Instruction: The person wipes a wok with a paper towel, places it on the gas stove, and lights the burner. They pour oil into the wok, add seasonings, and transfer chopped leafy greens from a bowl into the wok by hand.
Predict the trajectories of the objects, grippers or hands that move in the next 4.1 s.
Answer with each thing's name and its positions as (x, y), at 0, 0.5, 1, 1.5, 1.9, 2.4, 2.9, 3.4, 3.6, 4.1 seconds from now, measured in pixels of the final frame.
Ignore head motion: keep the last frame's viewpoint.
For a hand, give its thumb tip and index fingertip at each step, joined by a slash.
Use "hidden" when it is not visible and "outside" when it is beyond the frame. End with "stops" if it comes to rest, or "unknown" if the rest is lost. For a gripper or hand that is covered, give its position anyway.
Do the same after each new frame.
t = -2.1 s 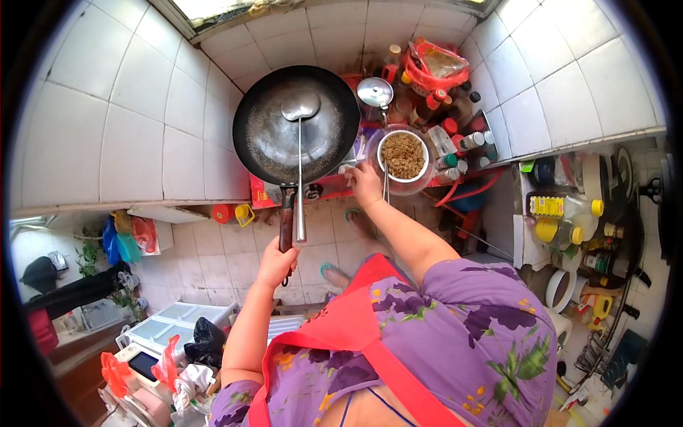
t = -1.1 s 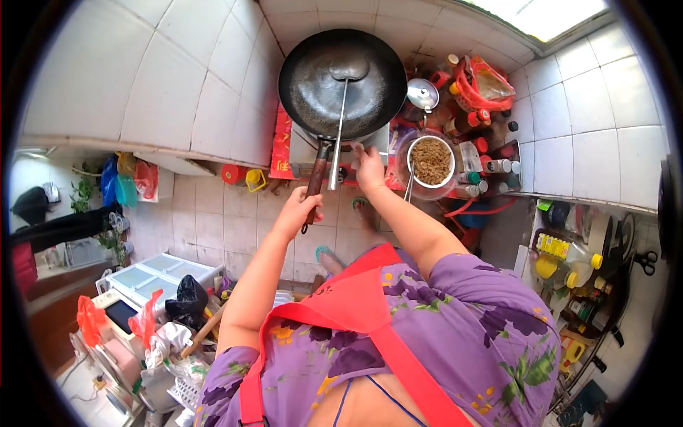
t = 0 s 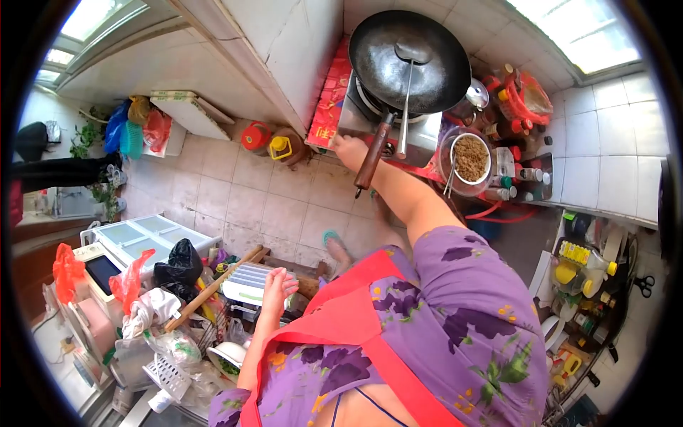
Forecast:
crumpled white paper towel: (333, 143) (336, 148) (342, 140) (373, 148) (398, 155) (427, 152) (420, 167) (427, 171) (436, 178) (439, 178)
left hand: (281, 271)/(282, 270) (287, 269)/(286, 268) (295, 263)/(294, 261) (306, 262)/(303, 261) (314, 255)/(310, 253) (329, 278)/(326, 273) (338, 287)/(334, 281) (362, 252)/(366, 239) (369, 250)/(374, 236) (378, 245)/(381, 239)
right hand: (342, 150)/(340, 147) (343, 153)/(342, 152) (351, 150)/(349, 145) (399, 164)/(395, 158) (405, 166)/(403, 163) (430, 155)/(426, 151) (427, 173)/(424, 169) (436, 179)/(434, 175) (445, 184)/(443, 180) (448, 186)/(448, 182)

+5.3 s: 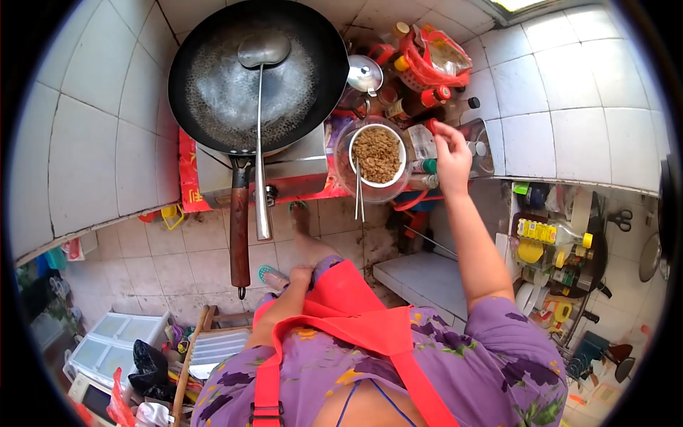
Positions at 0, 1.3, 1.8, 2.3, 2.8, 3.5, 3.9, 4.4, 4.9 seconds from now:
long metal spatula: (260, 128) (260, 128) (260, 128) (260, 128) (260, 128) (249, 121) (229, 138) (229, 135) (232, 131)
steel oil pot with lid and spout: (362, 78) (362, 78) (362, 78) (356, 80) (363, 75) (414, 90) (398, 110) (373, 149) (395, 131)
left hand: (311, 265)/(312, 269) (228, 333)/(211, 324) (211, 277)/(221, 272) (226, 242)/(225, 253) (217, 237)/(203, 228) (227, 203)/(224, 191) (189, 228)/(213, 228) (195, 241)/(184, 232) (198, 237)/(189, 230)
right hand: (439, 136)/(437, 125) (292, 247)/(288, 242) (361, 124)/(369, 121) (355, 104)/(351, 115) (367, 100)/(363, 114) (431, 131)/(422, 137) (438, 150)/(431, 155) (423, 158)/(425, 167) (437, 138)/(445, 150)

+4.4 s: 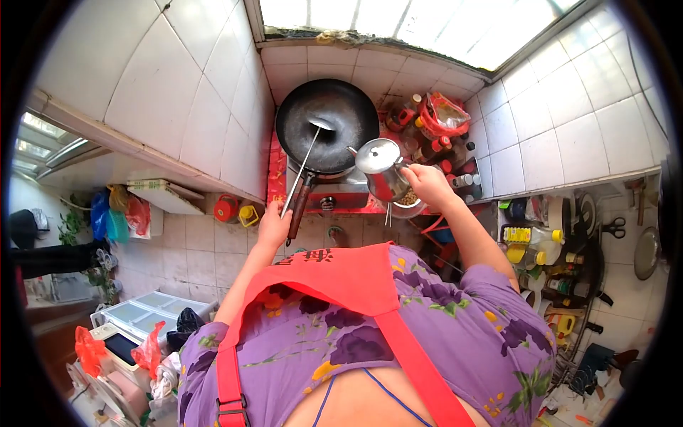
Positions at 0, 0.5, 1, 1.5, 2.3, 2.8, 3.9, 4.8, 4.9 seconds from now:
steel oil pot with lid and spout: (382, 167) (393, 160) (396, 154) (385, 159) (401, 155) (390, 130) (392, 146) (397, 129) (398, 127)
left hand: (288, 211)/(281, 207) (290, 211)/(283, 208) (293, 220)/(283, 218) (294, 221)/(293, 224) (295, 228)/(288, 225) (294, 227)/(287, 225) stops
right hand: (404, 171)/(410, 177) (412, 162)/(421, 169) (414, 155)/(424, 162) (401, 156)/(412, 161) (410, 150)/(421, 153) (403, 123)/(415, 130) (406, 138)/(417, 142) (419, 135)/(421, 142) (420, 136)/(422, 142)

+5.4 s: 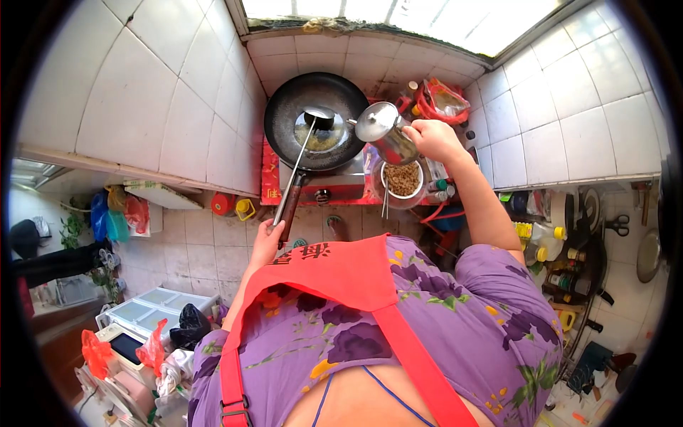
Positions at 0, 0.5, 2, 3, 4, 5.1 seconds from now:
long metal spatula: (299, 159) (298, 161) (300, 153) (309, 153) (318, 184) (306, 194)
steel oil pot with lid and spout: (385, 131) (383, 128) (396, 120) (385, 119) stops
left hand: (282, 223)/(275, 220) (281, 226)/(275, 225) (279, 216)/(276, 215) (293, 222)/(290, 224) (282, 359)/(280, 356) (278, 400)/(278, 396)
right hand: (406, 131)/(416, 136) (400, 127)/(412, 130) (409, 134)/(410, 143) (401, 143)/(400, 142) (344, 171)/(338, 175) (328, 172)/(329, 176)

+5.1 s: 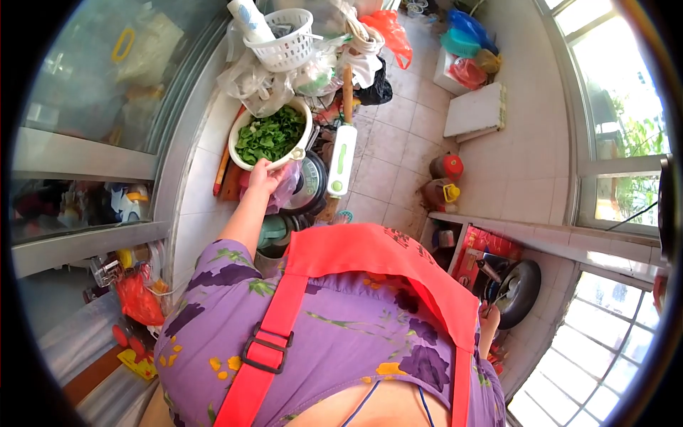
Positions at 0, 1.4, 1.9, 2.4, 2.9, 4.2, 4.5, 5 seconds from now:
white bowl of chopped leafy greens: (270, 135) (438, 204) (451, 218) (462, 225) (475, 230) (491, 242) (492, 240) (488, 244)
handful of garlic cloves: hidden hidden hidden (481, 207) (495, 228) (511, 303) stops
left hand: (268, 159)/(274, 161) (385, 213)/(386, 196) (398, 217)/(400, 200) (409, 220)/(411, 206) (424, 222)/(426, 215) (439, 227)/(440, 226) (439, 227)/(441, 226) (434, 230)/(437, 228)
right hand: (493, 303)/(489, 303) (435, 182)/(444, 176) (449, 198)/(456, 193) (472, 205)/(472, 203) (496, 220)/(493, 212) (510, 316)/(515, 308) (537, 289)/(542, 277) (485, 216)/(487, 214)

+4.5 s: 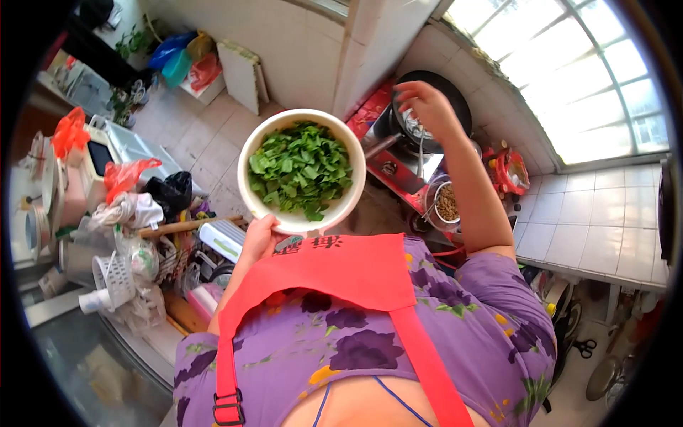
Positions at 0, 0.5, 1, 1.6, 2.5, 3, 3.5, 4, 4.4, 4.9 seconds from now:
white bowl of chopped leafy greens: (301, 171) (300, 182) (294, 187) (296, 180) (301, 175) (305, 172) (305, 172) (308, 179) (305, 176) (307, 171)
single garlic clove: hidden hidden hidden (283, 140) (300, 140) hidden hidden hidden hidden hidden
left hand: (276, 220)/(282, 210) (274, 229)/(279, 219) (271, 235)/(276, 225) (273, 227)/(276, 217) (277, 222)/(280, 210) (276, 219)/(283, 209) (277, 218)/(281, 206) (279, 223)/(278, 209) (277, 222)/(280, 211) (279, 217)/(285, 205)
right hand: (412, 105)/(399, 91) (285, 157)/(285, 153) (279, 165)/(276, 154) (286, 142)/(289, 140) (302, 141)/(307, 138) (419, 111)/(419, 112) (333, 122)/(334, 119) (304, 142)/(307, 143) (307, 139)/(309, 136) (339, 137)/(332, 134)

